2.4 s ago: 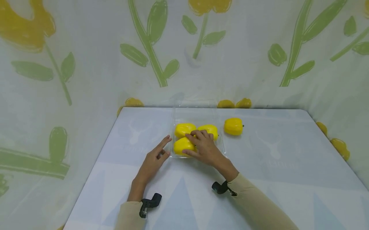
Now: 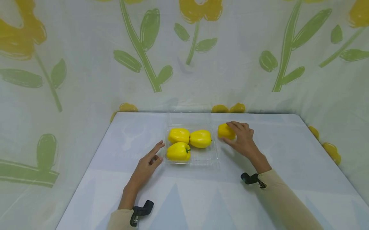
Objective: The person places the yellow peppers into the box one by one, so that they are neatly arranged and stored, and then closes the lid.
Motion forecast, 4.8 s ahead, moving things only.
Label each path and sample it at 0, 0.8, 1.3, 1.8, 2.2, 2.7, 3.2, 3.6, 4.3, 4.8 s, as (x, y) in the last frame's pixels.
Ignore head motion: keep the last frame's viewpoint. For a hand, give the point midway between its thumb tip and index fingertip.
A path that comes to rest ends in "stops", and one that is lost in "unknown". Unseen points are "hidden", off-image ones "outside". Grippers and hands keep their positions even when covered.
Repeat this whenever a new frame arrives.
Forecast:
yellow bell pepper: (227, 132) (227, 131) (227, 132) (228, 134) (230, 135) (231, 134) (230, 134) (229, 136) (223, 139) (219, 142)
right hand: (224, 132) (229, 131) (229, 132) (230, 134) (233, 135) (233, 135) (233, 135) (231, 137) (225, 140) (221, 143)

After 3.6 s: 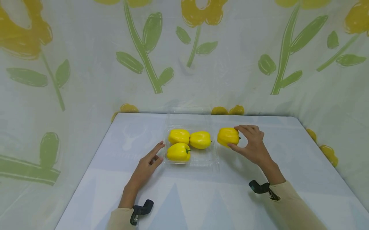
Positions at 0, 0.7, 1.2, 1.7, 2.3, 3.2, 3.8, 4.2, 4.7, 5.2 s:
yellow bell pepper: (228, 137) (222, 140) (218, 142) (214, 144) (206, 147) (204, 150) (202, 151) stops
right hand: (231, 138) (224, 141) (220, 143) (216, 145) (208, 149) (205, 151) (204, 152) (204, 152) (205, 151) (222, 141)

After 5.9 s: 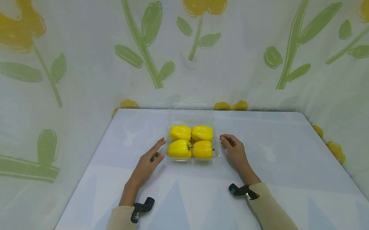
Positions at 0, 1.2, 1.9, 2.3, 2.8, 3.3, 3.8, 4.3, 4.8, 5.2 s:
right hand: (220, 137) (217, 129) (216, 126) (216, 125) (216, 123) (215, 121) (214, 120) (214, 118) stops

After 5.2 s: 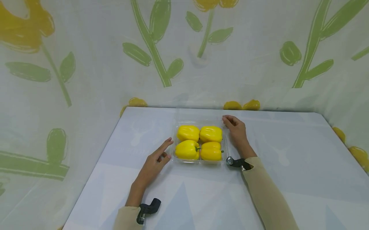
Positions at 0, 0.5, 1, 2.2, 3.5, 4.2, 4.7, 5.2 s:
right hand: (223, 117) (223, 116) (224, 118) (226, 122) (229, 123) (225, 125) (225, 127) (226, 130)

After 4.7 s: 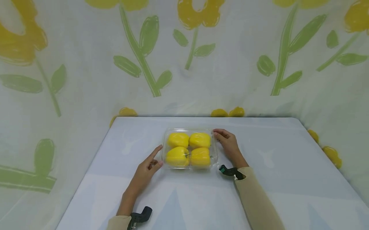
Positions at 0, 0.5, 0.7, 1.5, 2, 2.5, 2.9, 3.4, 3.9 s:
right hand: (213, 132) (213, 135) (214, 137) (216, 145) (217, 149) (217, 156) (217, 161) (216, 164) (216, 166)

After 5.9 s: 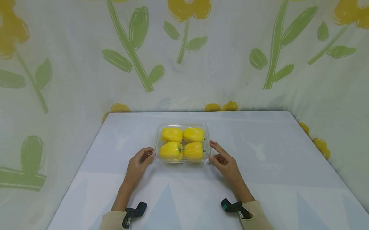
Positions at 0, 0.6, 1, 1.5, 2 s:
left hand: (153, 153) (154, 160) stops

